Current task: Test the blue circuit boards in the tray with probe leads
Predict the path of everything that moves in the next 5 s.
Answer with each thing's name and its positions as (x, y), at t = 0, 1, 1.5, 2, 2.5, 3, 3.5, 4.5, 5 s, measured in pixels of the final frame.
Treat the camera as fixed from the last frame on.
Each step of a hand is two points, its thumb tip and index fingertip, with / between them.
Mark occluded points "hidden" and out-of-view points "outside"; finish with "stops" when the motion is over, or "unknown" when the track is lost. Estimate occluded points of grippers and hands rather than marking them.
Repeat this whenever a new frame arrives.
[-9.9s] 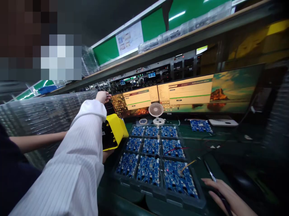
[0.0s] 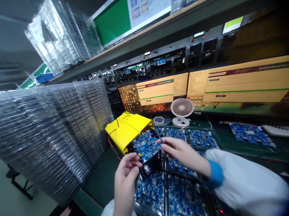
black USB cable with adapter: (158, 134) (137, 127) (128, 129) (129, 130) (130, 130) (128, 131) (127, 132) (127, 132) hidden
red and black power lead: (111, 144) (111, 144) (111, 144) (111, 144) (111, 144) (111, 144) (111, 144) (111, 144) (125, 158)
left hand: (138, 163)/(134, 153) (119, 121)/(116, 120) (109, 126)/(106, 126) (110, 127)/(109, 127) (112, 128)/(109, 128) (109, 128)/(107, 128) (108, 128)/(106, 128) (98, 154)/(94, 148) outside/(100, 179)
right hand: (158, 144)/(156, 144) (160, 137)/(157, 138) (146, 137)/(147, 138) (145, 137)/(145, 138) (145, 137)/(146, 138) (145, 138)/(144, 139) (145, 139)/(144, 140) (138, 131)/(139, 132) (145, 178)/(142, 178)

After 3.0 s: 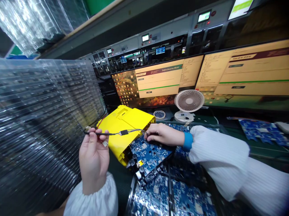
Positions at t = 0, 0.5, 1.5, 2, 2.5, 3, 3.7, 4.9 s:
black USB cable with adapter: (124, 132) (123, 133) (123, 134) hidden hidden hidden (124, 119) (119, 129)
red and black power lead: (98, 157) (98, 157) (98, 157) (121, 166) (123, 174) (121, 186) (126, 158) (135, 141)
left hand: (95, 130)/(94, 130) (94, 131)/(93, 131) (79, 168)/(75, 158) outside/(91, 186) (97, 213)/(99, 182) (119, 170)/(128, 164) (116, 126)/(126, 127) (96, 135)/(106, 135)
right hand: (146, 140)/(145, 141) (146, 141)/(144, 142) (138, 132)/(139, 132) (151, 209)/(146, 209) (152, 195)/(148, 198) (148, 185)/(144, 189) (148, 172)/(145, 175) (145, 169)/(147, 168)

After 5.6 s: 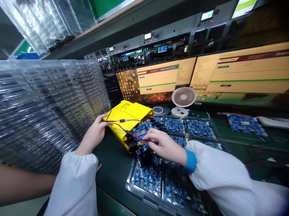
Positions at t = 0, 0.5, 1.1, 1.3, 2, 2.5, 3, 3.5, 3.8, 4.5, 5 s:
black USB cable with adapter: (122, 121) (122, 119) (121, 119) (121, 119) (121, 119) (122, 118) (122, 120) (122, 134) stops
red and black power lead: (129, 133) (133, 147) (129, 143) (128, 144) (127, 135) (131, 127) (134, 128) (133, 127) (134, 128) (136, 128) (129, 128)
left hand: (104, 125)/(111, 125) (103, 122)/(110, 125) (104, 122)/(110, 125) (103, 122)/(110, 125) (104, 123)/(110, 126) (106, 123)/(111, 126) (106, 124)/(112, 127) (113, 151)/(117, 145) (144, 151)/(135, 139) (144, 146)/(144, 145) (143, 145)/(141, 144)
right hand: (148, 141)/(141, 143) (158, 146)/(151, 151) (145, 144)/(143, 146) (145, 144)/(143, 146) (142, 148)/(145, 149) (139, 144)/(144, 147) (140, 146)/(147, 148) (139, 146)/(147, 148) (139, 146)/(147, 148) (153, 144)/(147, 140) (254, 210)/(235, 201)

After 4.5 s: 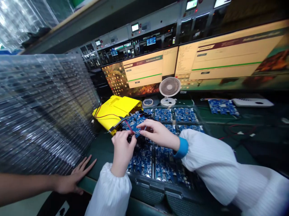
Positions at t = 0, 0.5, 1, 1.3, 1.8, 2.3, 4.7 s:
red and black power lead: (125, 121) (117, 121) (122, 120) (121, 120) (122, 121) (125, 120) (121, 127)
right hand: (140, 132)/(135, 130) (215, 169)/(204, 166) (244, 195)/(230, 186) (248, 194)/(232, 186) (255, 195)/(237, 189) (246, 192)/(231, 188) (197, 202)/(184, 200)

